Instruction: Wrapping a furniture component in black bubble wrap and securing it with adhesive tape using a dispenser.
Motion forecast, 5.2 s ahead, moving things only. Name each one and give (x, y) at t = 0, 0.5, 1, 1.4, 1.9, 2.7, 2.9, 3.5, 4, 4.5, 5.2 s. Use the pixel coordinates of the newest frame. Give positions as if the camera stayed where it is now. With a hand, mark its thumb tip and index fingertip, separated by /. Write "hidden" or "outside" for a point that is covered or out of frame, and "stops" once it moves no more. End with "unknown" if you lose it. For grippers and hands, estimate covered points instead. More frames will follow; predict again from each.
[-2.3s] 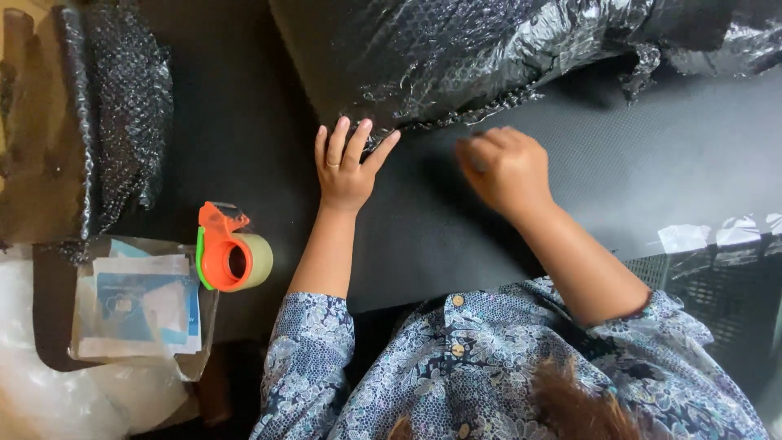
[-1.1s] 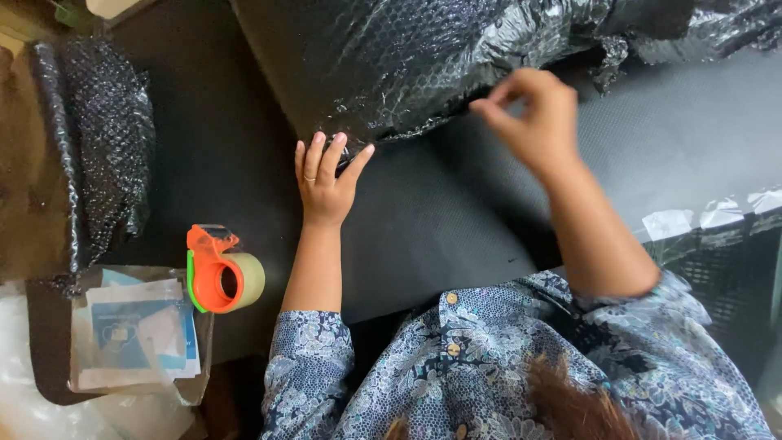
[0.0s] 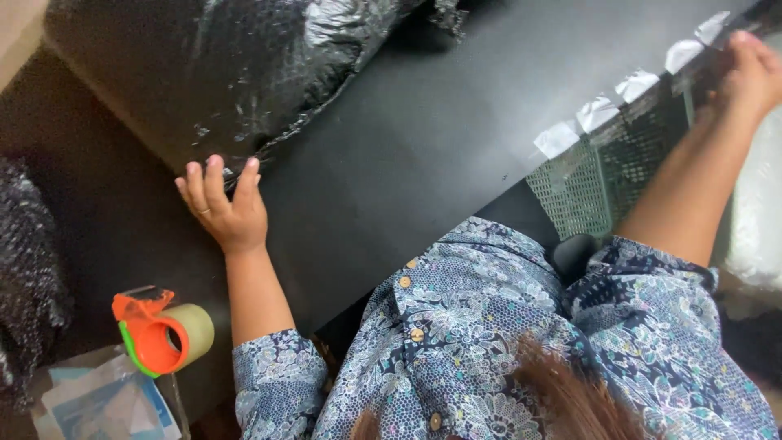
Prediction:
black bubble-wrapped furniture component: (244, 61) (305, 53) (305, 61) (298, 52) (301, 51) (307, 53) (303, 57) (275, 79) (240, 108) (236, 103) (232, 103)
clear tape strip: (715, 29) (326, 181) (244, 160) (236, 153) (235, 155) hidden hidden hidden hidden hidden hidden
left hand: (254, 167)/(255, 164) (252, 181)/(248, 177) (239, 180)/(239, 183) (231, 185)/(230, 180) (238, 186)/(221, 185) (183, 201)/(129, 188) (159, 212)/(103, 208) (153, 222)/(131, 210) (318, 232)/(301, 214) (429, 144)/(432, 136) (412, 156)/(422, 160)
right hand: (736, 33)/(736, 35) (308, 187)/(324, 180) (229, 158)/(247, 168) (245, 154)/(212, 133) (248, 176)/(203, 133) (314, 157)/(303, 101) (438, 86)/(456, 44) (488, 50)/(501, 31) (542, 122)/(531, 111) (501, 171)/(505, 130) (435, 190)/(410, 150)

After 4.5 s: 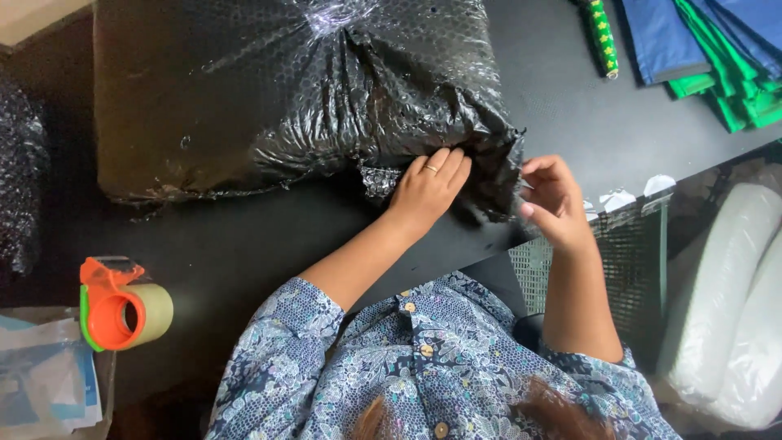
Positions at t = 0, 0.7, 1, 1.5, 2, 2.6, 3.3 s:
left hand: (462, 169)/(466, 163) (448, 175)/(457, 181) (448, 158)/(453, 160) (449, 140)/(444, 137) (404, 196)/(410, 189) (398, 178)/(390, 186) (398, 167)/(405, 170)
right hand: (521, 207)/(530, 173) (456, 212)/(443, 170) (464, 167)/(461, 157) (456, 171)/(453, 162) (456, 167)/(450, 136) stops

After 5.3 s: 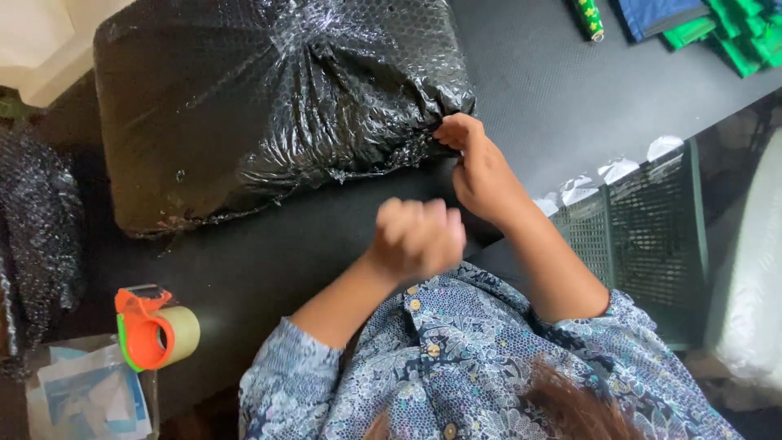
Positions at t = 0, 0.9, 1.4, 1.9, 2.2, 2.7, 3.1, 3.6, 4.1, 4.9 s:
black bubble-wrapped furniture component: (281, 100) (279, 107) (273, 109) (273, 110) (271, 113) (274, 112) (273, 113) (271, 110) (265, 108) (291, 141)
clear tape strip: (665, 152) (661, 154) (653, 165) (419, 136) (418, 132) (419, 109) (426, 107) hidden hidden hidden
left hand: (457, 235)/(439, 242) (487, 190)/(444, 139) (526, 188)/(457, 137) (520, 194)/(480, 165) (522, 196)/(476, 156) (518, 178)/(472, 127) (513, 177)/(468, 139) (509, 190)/(476, 141) (362, 274)/(306, 249) (296, 294)/(227, 268)
right hand: (469, 166)/(446, 124) (681, 168)/(664, 168) (652, 144)/(648, 152) (425, 132)/(431, 137) (421, 109)/(435, 128) (413, 129)/(416, 92) (432, 118)/(421, 92) (453, 79)/(449, 42) (402, 202)/(421, 160) (445, 131)/(473, 130)

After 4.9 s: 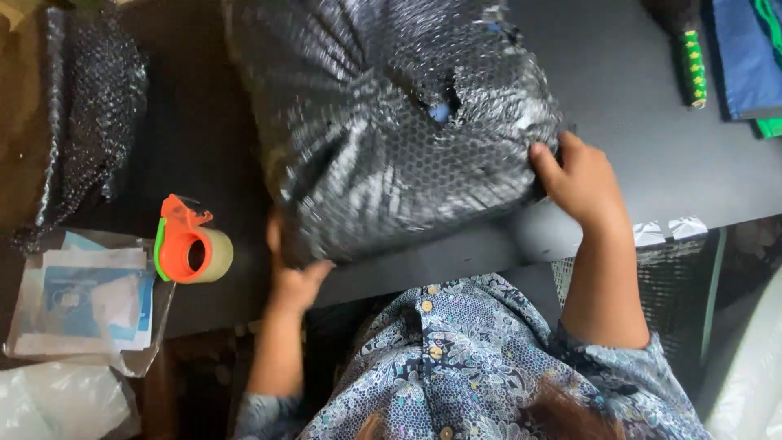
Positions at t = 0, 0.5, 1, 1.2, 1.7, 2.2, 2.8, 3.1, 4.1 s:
black bubble-wrapped furniture component: (391, 110) (376, 98) (376, 75) (370, 82) (388, 107) (400, 119) (392, 110) (390, 113) (392, 120)
left hand: (331, 259)/(279, 212) (395, 218)/(386, 162) (280, 193)/(252, 146) (274, 190)/(230, 146) (341, 224)/(329, 194) (390, 202)/(390, 193) (393, 203)/(400, 198) (393, 188)/(404, 183) (407, 201)/(395, 183)
right hand: (531, 148)/(553, 156) (382, 292)/(373, 257) outside (527, 44)/(549, 15) (498, 185)/(494, 179) (425, 211)/(411, 189) (416, 221)/(412, 190) (414, 219)/(412, 188) (436, 213)/(434, 179)

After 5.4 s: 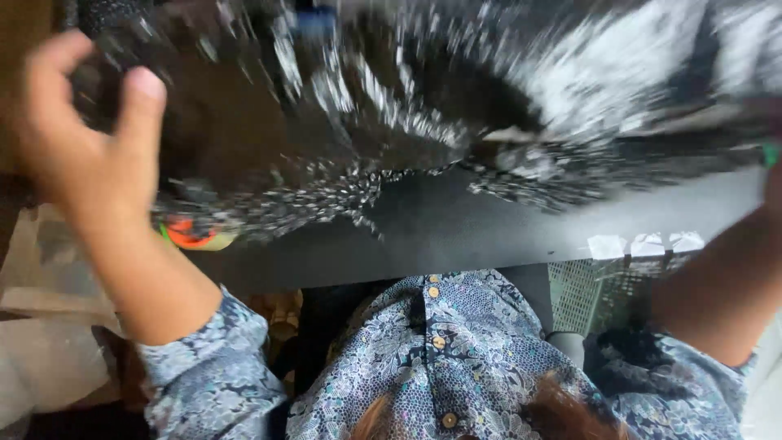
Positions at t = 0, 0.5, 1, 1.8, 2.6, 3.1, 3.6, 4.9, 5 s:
black bubble-wrapped furniture component: (428, 92) (407, 25) outside outside outside outside outside outside outside
clear tape strip: (686, 243) (686, 243) (686, 243) (686, 243) (686, 243) (686, 243) (770, 233) outside outside
right hand: (759, 93)/(747, 95) (584, 65)/outside outside outside (765, 136)/outside outside/(762, 188) (779, 202)/(779, 204) unknown

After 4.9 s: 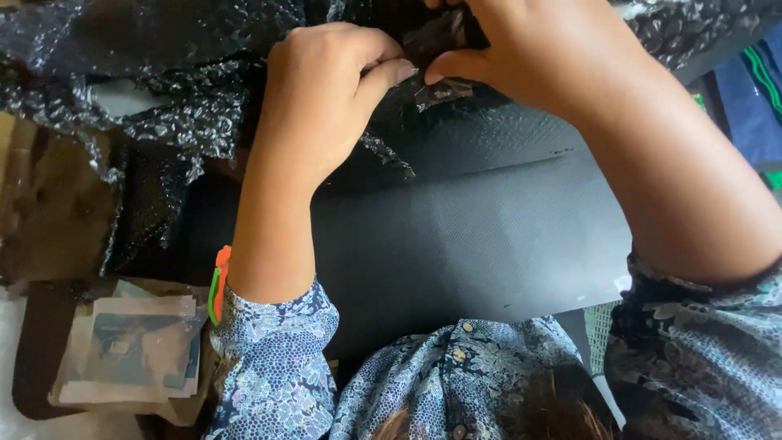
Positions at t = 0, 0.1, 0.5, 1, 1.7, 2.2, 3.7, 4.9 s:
black bubble-wrapped furniture component: (379, 79) (374, 79) (369, 72) (370, 63) (370, 174) (360, 146) (506, 132) (499, 152)
clear tape strip: (469, 85) (438, 69) (429, 70) hidden hidden hidden hidden hidden
left hand: (409, 59)/(397, 68) (410, 55)/(397, 60) (400, 69)/(381, 70) (440, 104)/(398, 49) (61, 225)/(129, 169) (158, 258)/(116, 214) (416, 232)/(418, 231) (416, 262)/(391, 256)

